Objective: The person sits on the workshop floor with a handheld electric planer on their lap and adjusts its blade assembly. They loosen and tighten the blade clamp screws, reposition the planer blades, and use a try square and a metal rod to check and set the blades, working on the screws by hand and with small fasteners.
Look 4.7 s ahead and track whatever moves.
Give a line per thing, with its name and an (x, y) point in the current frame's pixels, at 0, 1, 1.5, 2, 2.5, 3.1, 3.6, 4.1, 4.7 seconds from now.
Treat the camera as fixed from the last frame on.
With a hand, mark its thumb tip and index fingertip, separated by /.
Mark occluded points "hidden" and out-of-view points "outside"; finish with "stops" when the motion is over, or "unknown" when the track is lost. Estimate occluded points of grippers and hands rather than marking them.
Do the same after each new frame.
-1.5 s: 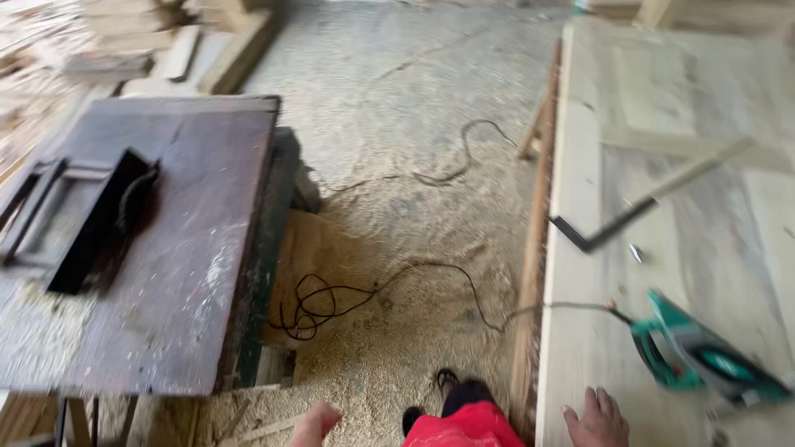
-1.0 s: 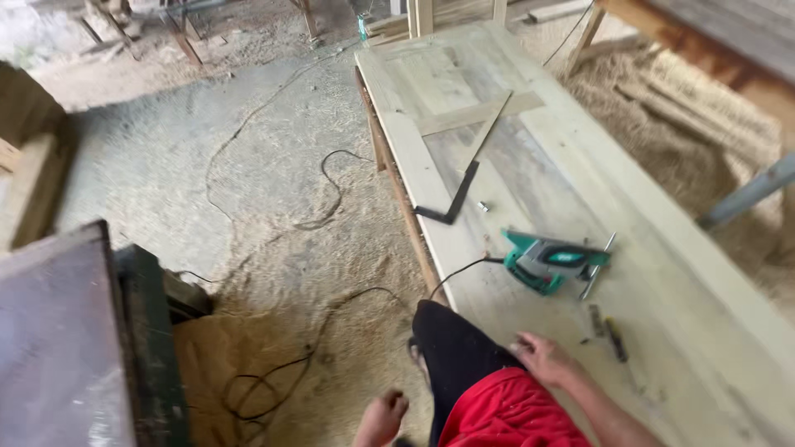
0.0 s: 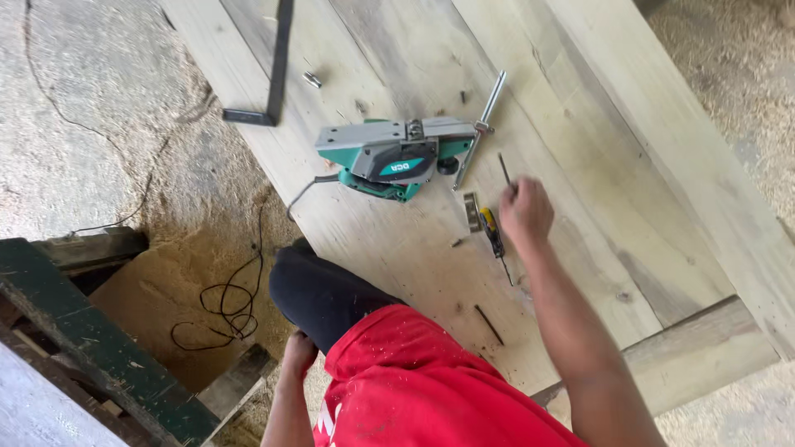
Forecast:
green and silver electric planer: (395, 156) (395, 156) (395, 156) (395, 156) (385, 146) (378, 173) (382, 170) (399, 218) (411, 241)
long dark nail: (506, 173) (490, 166) stops
left hand: (334, 310)/(328, 312) (306, 351)/(315, 349) outside (408, 250)/(400, 234) (367, 174)/(342, 120) (368, 207)/(336, 187) (361, 227)/(344, 166) (392, 289)/(345, 238) (383, 316)/(356, 251)
right hand: (501, 166)/(511, 166) (528, 153)/(543, 143) (519, 347)/(517, 311) (538, 329)/(546, 297) (563, 311)/(586, 287) (523, 180)/(538, 158) (369, 150)/(416, 145) (420, 208)/(423, 186) (428, 248)/(429, 213)

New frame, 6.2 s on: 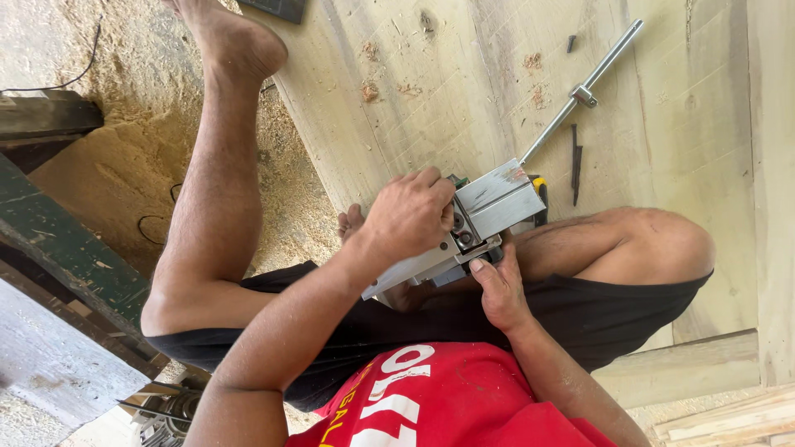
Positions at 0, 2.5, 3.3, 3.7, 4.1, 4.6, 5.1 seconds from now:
green and silver electric planer: (457, 230) (435, 217) (435, 215) (447, 216) (439, 213) (435, 216) (433, 217)
black try square: (280, 7) hidden (400, 53) (505, 72) (425, 40) (457, 77) (457, 77)
small chrome socket: outside outside outside outside outside outside (389, 60)
right hand: (477, 261)/(486, 224) (458, 261)/(454, 240) (458, 253)/(461, 234) (459, 256)/(463, 239) (456, 255)/(457, 235) (452, 256)/(452, 235) (457, 265)/(444, 240)

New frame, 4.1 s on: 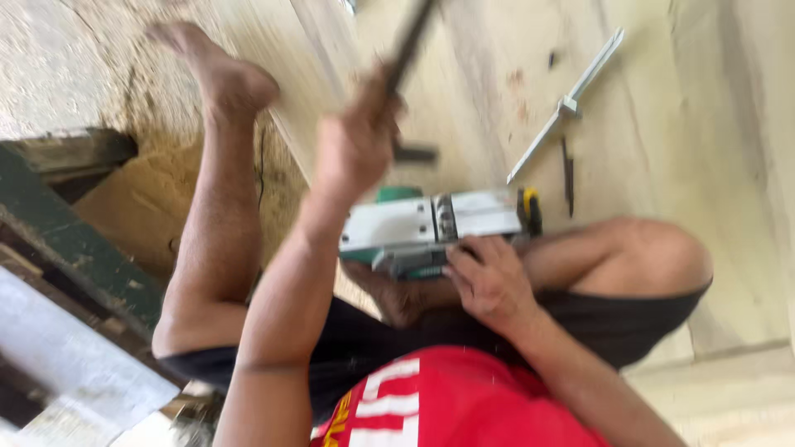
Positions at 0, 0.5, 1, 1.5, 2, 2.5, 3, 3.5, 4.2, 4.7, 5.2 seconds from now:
black try square: (400, 65) (432, 99) stops
small chrome socket: (349, 6) (349, 6) (373, 84) (426, 204) (420, 199) hidden hidden hidden (429, 192) (424, 207) (418, 222)
left hand: (405, 104)/(401, 55) (374, 28)/outside (388, 88)/(378, 85) (429, 198)/(415, 197) (425, 208)/(425, 197) (420, 207)/(429, 211) (438, 199)/(421, 196) (436, 202)/(427, 197) (429, 192)/(427, 193) (451, 203)/(439, 204) (418, 217)/(412, 214)
right hand: (447, 269)/(447, 250) (445, 270)/(442, 250) (450, 279)/(435, 254) (440, 278)/(423, 252) (435, 275)/(420, 250) (434, 273)/(430, 255) stops

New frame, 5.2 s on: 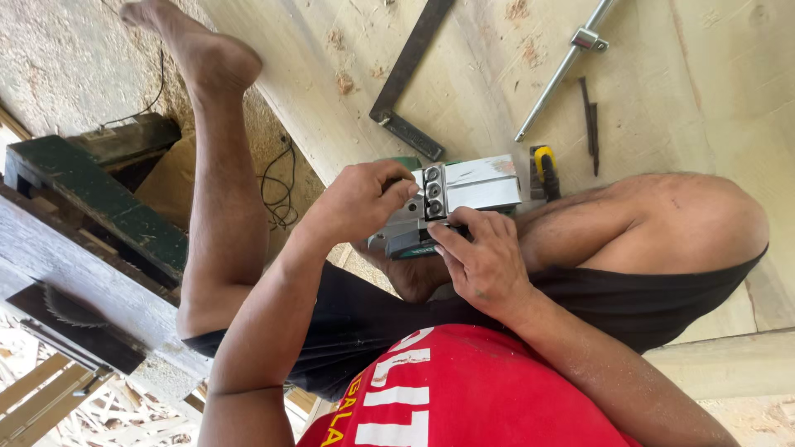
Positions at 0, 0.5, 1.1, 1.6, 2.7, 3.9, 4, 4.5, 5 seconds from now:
green and silver electric planer: (425, 204) (426, 201) (432, 200) (435, 199) (426, 201) (422, 182) (420, 181) (435, 202) (432, 204)
small chrome socket: (416, 191) (428, 205) (437, 207) hidden (419, 170) (409, 135) (409, 133) (423, 163) hidden
left hand: (414, 186)/(411, 182) (423, 195)/(413, 205) (431, 216)/(433, 207) (437, 202)/(417, 204) (414, 175)/(415, 164) (405, 131)/(395, 133) (407, 133)/(396, 133) (424, 175)/(433, 154) (444, 163)/(428, 165)
right hand: (442, 249)/(432, 226) (438, 249)/(431, 230) (438, 249)/(435, 230) (440, 247)/(435, 230) (439, 244)/(430, 220) (427, 202)/(459, 177) (427, 203)/(452, 171) (460, 248)/(449, 226) (452, 247)/(441, 229)

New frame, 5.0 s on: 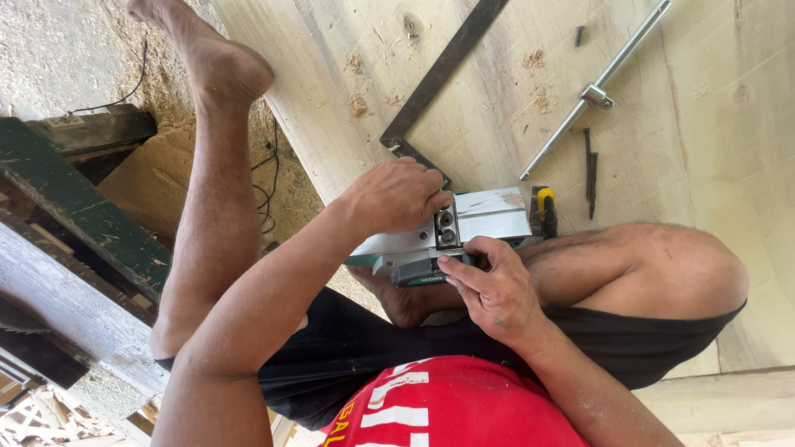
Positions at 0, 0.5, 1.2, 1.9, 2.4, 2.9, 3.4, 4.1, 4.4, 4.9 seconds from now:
thin steel planer blade: hidden hidden (450, 222) (453, 231) (446, 228) (450, 228) (454, 230) (470, 226) (471, 217) (361, 199)
left hand: (449, 197)/(430, 196) (442, 194)/(436, 189) (401, 146)/(402, 134) (450, 207)/(449, 204) (428, 210)/(431, 207) (443, 207)/(444, 206) (458, 203)/(453, 202) (473, 194)/(466, 197) (469, 183)/(471, 185) (343, 175)/(358, 182)
right hand: (450, 279)/(442, 262) (448, 278)/(442, 260) (455, 285)/(439, 262) (458, 277)/(461, 264) (449, 277)/(447, 257) (435, 286)/(453, 253) (457, 260)/(467, 246) (484, 250)/(489, 241) (488, 244)/(495, 233) (450, 276)/(460, 263)

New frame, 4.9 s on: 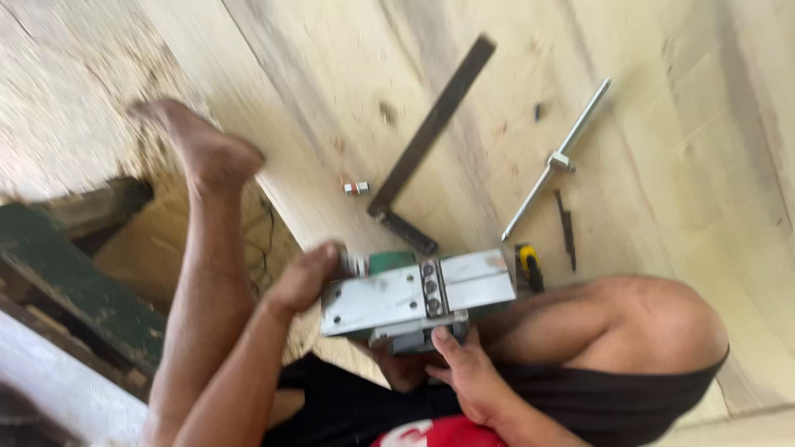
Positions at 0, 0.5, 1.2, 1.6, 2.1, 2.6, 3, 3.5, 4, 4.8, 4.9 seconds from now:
green and silver electric planer: (417, 298) (424, 374) (444, 379) (444, 389) (442, 377) (458, 381) (423, 330) (441, 312) stops
thin steel planer blade: (353, 263) (275, 397) (347, 445) outside outside outside (373, 421) (414, 429) (380, 325) (432, 292) (434, 294)
left hand: (334, 242)/(350, 246) (265, 361)/(281, 362) (330, 419)/(344, 417) (329, 421)/(343, 420) (339, 427)/(353, 424) (340, 414)/(354, 415) (357, 400)/(373, 399) (384, 398)/(398, 402) (359, 312)/(366, 308) (405, 290)/(404, 281) (407, 291)/(405, 281)
right hand: (445, 334)/(455, 317) (443, 391)/(463, 313) (493, 439)/(499, 359) (498, 446)/(497, 351) (504, 435)/(500, 349) (511, 419)/(501, 347) (470, 333)/(463, 285) (490, 273)/(471, 260) (460, 284)/(467, 252) (461, 303)/(469, 262) (461, 302)/(470, 262)

